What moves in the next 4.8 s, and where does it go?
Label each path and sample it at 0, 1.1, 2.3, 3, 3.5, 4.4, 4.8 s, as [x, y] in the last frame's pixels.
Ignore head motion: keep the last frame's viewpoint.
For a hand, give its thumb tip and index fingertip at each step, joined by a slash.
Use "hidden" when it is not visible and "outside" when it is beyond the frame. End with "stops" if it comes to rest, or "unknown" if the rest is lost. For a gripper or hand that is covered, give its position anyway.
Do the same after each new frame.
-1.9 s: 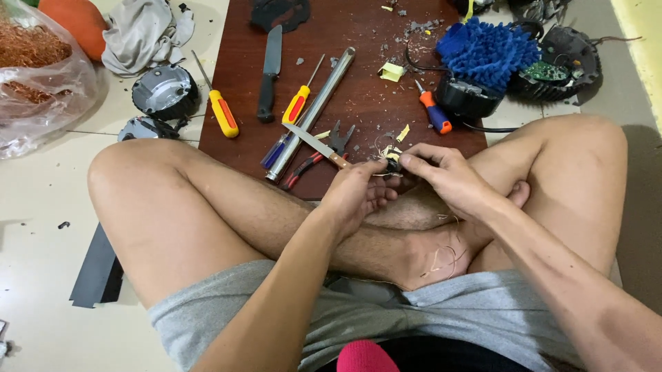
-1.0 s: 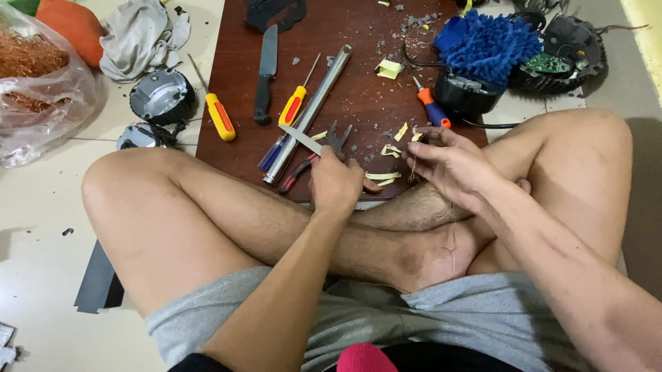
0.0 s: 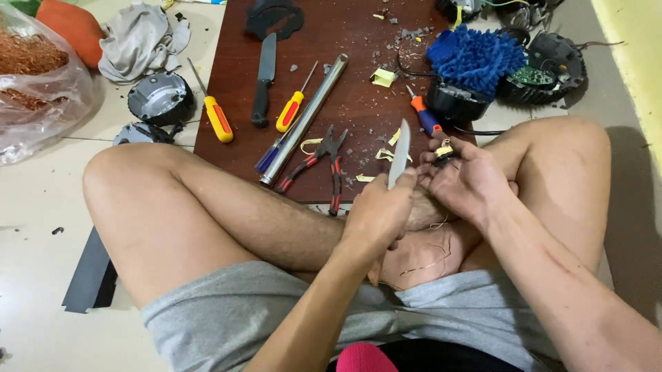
wooden-handled knife: [392, 189] [419, 201] [393, 186] [404, 197] [386, 166] [392, 203] [364, 164]
small black coil with yellow tape and copper wire: [444, 153] [452, 155] [434, 163] [434, 164] [422, 174] [424, 171] [417, 184]
left hand: [411, 175]/[403, 199] [422, 189]/[429, 208] [405, 166]/[408, 174] [416, 179]/[415, 187] [400, 143]/[400, 151] [403, 183]/[401, 193] [375, 145]/[377, 152]
right hand: [453, 137]/[440, 132] [448, 139]/[437, 141] [433, 144]/[421, 147] [428, 148]/[416, 150] [423, 155]/[414, 161] [426, 159]/[410, 159] [417, 169]/[405, 170]

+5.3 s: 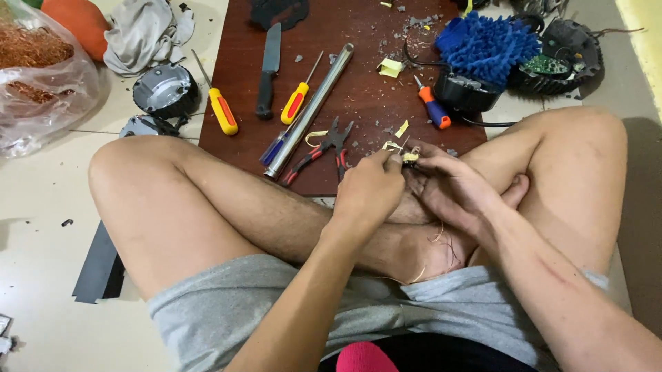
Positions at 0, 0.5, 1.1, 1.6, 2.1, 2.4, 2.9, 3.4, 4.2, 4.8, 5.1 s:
wooden-handled knife: [376, 189] [361, 198] [369, 196] [373, 204] [374, 199] [376, 206] [376, 208] [378, 212] [378, 212] [376, 214] [373, 218]
small black coil with yellow tape and copper wire: [410, 159] [400, 160] [404, 154] [407, 157] [403, 158] [404, 163] [402, 168] [400, 181] [408, 184] [400, 184] [397, 179]
left hand: [395, 162]/[395, 162] [397, 165]/[386, 162] [391, 149]/[395, 161] [394, 153]/[395, 165] [392, 152]/[389, 163] [397, 158]/[390, 166] [401, 166]/[395, 168] [399, 184]/[403, 172] [402, 180]/[401, 173] [393, 179]/[391, 181] [389, 178]/[387, 184]
right hand: [416, 161]/[403, 138] [407, 162]/[414, 151] [417, 154]/[417, 145] [413, 157]/[413, 143] [414, 170]/[412, 151] [416, 170]/[418, 158] [417, 173]/[416, 162] [413, 184]/[410, 180] [416, 181]/[419, 193] [411, 182]/[407, 178] [398, 187]/[405, 175]

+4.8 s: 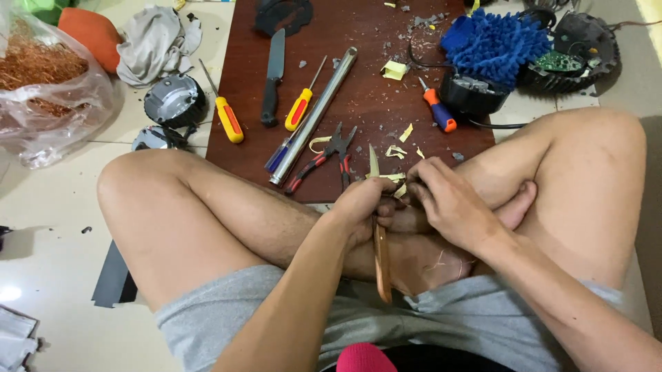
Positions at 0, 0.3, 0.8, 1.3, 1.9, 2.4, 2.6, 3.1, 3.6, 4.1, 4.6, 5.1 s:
wooden-handled knife: [379, 221] [376, 225] [380, 224] [376, 210] [366, 228] [365, 229] [368, 227] stops
small black coil with yellow tape and copper wire: [402, 190] [399, 186] [403, 178] [394, 163] [405, 153] [404, 154] [401, 156] [396, 160] [399, 164] stops
left hand: [395, 185]/[393, 187] [391, 184]/[390, 190] [398, 171]/[391, 183] [384, 141]/[388, 164] [378, 164]/[390, 193] [390, 178]/[397, 189] [390, 174]/[399, 187] [389, 170]/[399, 187] [392, 172]/[401, 189] [392, 172]/[398, 188] [381, 165]/[391, 177] [393, 169]/[403, 186]
right hand: [413, 189]/[409, 184] [400, 193]/[407, 181] [400, 179]/[407, 178] [390, 167]/[396, 153] [412, 153]/[407, 139] [416, 146]/[398, 147] [409, 145]/[391, 152] [397, 147]/[379, 152] [399, 151]/[385, 160] [402, 154]/[389, 160] stops

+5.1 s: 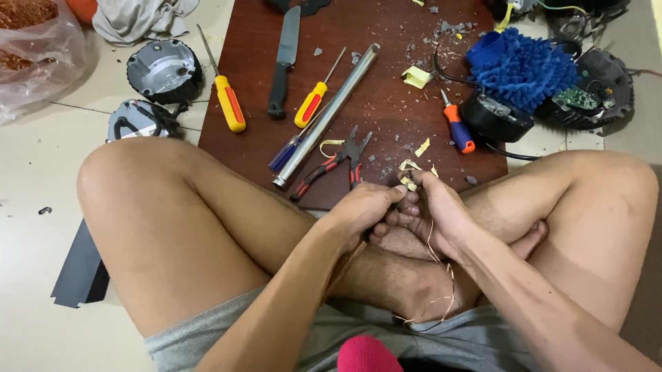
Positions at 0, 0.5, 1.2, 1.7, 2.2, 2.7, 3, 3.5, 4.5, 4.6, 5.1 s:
small black coil with yellow tape and copper wire: [409, 182] [408, 182] [409, 182] [407, 181] [404, 174] [423, 166] [419, 173] [413, 179] [418, 183] stops
left hand: [402, 188]/[408, 207] [403, 187]/[409, 203] [398, 185]/[395, 184] [381, 174]/[379, 185] [378, 170]/[375, 184] [374, 165]/[369, 183] [387, 174]/[398, 189] [402, 187]/[409, 207] [407, 189]/[409, 207] [408, 190]/[410, 208] [411, 196]/[415, 215]
right hand: [412, 173]/[397, 175] [412, 175]/[399, 174] [415, 175]/[400, 180] [417, 175]/[393, 169] [408, 162]/[414, 173] [438, 153]/[431, 170] [430, 161]/[413, 172] [421, 158]/[404, 174] [417, 164]/[409, 179] stops

